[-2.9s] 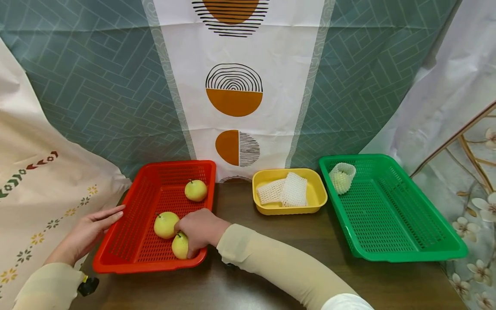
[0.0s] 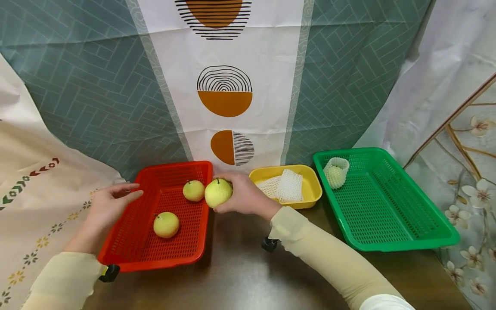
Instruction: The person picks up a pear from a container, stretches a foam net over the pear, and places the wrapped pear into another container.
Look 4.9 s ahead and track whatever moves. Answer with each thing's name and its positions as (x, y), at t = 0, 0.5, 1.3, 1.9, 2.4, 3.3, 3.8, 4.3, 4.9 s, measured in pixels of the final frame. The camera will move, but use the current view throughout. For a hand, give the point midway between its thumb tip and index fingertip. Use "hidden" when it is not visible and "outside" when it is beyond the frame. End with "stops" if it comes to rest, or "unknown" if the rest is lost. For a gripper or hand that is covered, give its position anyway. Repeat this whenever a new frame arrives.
yellow pear: (219, 194) (243, 193) (263, 201) (265, 209) (270, 223) (273, 230) stops
left hand: (138, 189) (197, 185) (249, 202) (258, 213) (266, 227) (268, 234) (269, 235) (265, 227) (248, 175)
right hand: (210, 195) (234, 193) (255, 202) (259, 211) (265, 225) (270, 231) (270, 232) (271, 232) (275, 196)

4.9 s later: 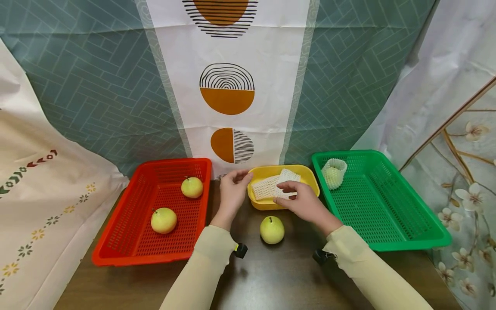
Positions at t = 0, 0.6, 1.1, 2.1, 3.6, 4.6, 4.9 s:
white foam net sleeve: (289, 180) (286, 182) (285, 182) (288, 181) (265, 163) (251, 179) (263, 187)
left hand: (248, 173) (245, 183) (246, 185) (247, 184) (267, 182) (251, 177) (260, 185)
right hand: (274, 194) (285, 185) (280, 192) (293, 187) (267, 171) (269, 188) (266, 189)

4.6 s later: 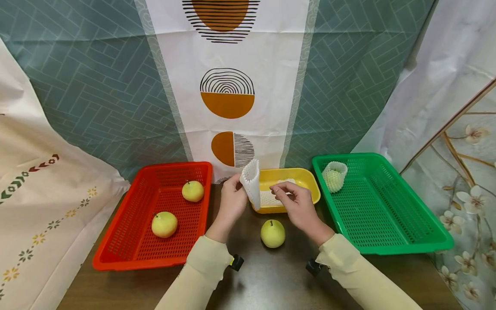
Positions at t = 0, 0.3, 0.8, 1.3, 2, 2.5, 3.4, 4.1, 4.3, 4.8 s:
white foam net sleeve: (251, 183) (263, 191) (270, 195) (270, 192) (265, 196) (269, 203) (268, 196) (276, 202) (273, 207) (267, 214)
left hand: (251, 180) (260, 188) (258, 183) (263, 185) (262, 185) (264, 192) (255, 186) (263, 195) (262, 198) (261, 214)
right hand: (270, 191) (266, 193) (270, 192) (270, 190) (271, 193) (272, 193) (277, 191) (278, 199) (277, 204) (275, 216)

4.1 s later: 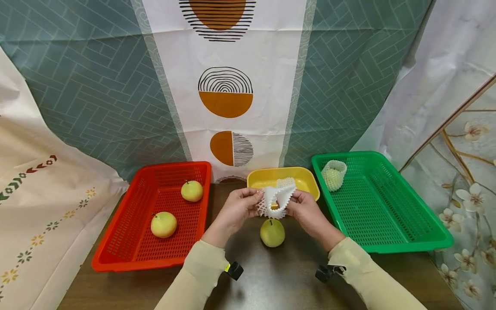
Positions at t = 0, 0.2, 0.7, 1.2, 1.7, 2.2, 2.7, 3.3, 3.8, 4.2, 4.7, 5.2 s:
white foam net sleeve: (275, 201) (272, 206) (266, 214) (270, 222) (273, 222) (273, 224) (272, 225) (273, 226) stops
left hand: (262, 195) (261, 198) (261, 213) (260, 217) (261, 219) (260, 223) (257, 226) (256, 225) (256, 229) (255, 232) (251, 230) (265, 232)
right hand: (277, 198) (276, 203) (274, 216) (276, 223) (280, 224) (282, 225) (283, 227) (285, 227) (283, 230) (284, 233) (283, 235) (274, 230)

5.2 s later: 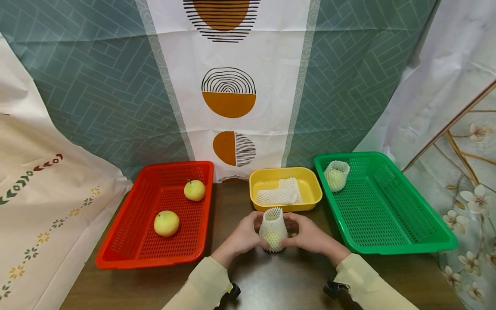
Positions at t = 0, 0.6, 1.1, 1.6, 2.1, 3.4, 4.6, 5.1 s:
yellow pear: (273, 236) (272, 234) (265, 209) (268, 203) (265, 202) (267, 198) (268, 188) (259, 186)
white foam net sleeve: (273, 229) (272, 227) (264, 201) (266, 195) (264, 194) (267, 191) (268, 184) (259, 184)
left hand: (267, 232) (271, 234) (263, 207) (258, 197) (252, 195) (251, 196) (256, 190) (253, 187)
right hand: (276, 230) (272, 231) (275, 205) (274, 198) (277, 198) unknown

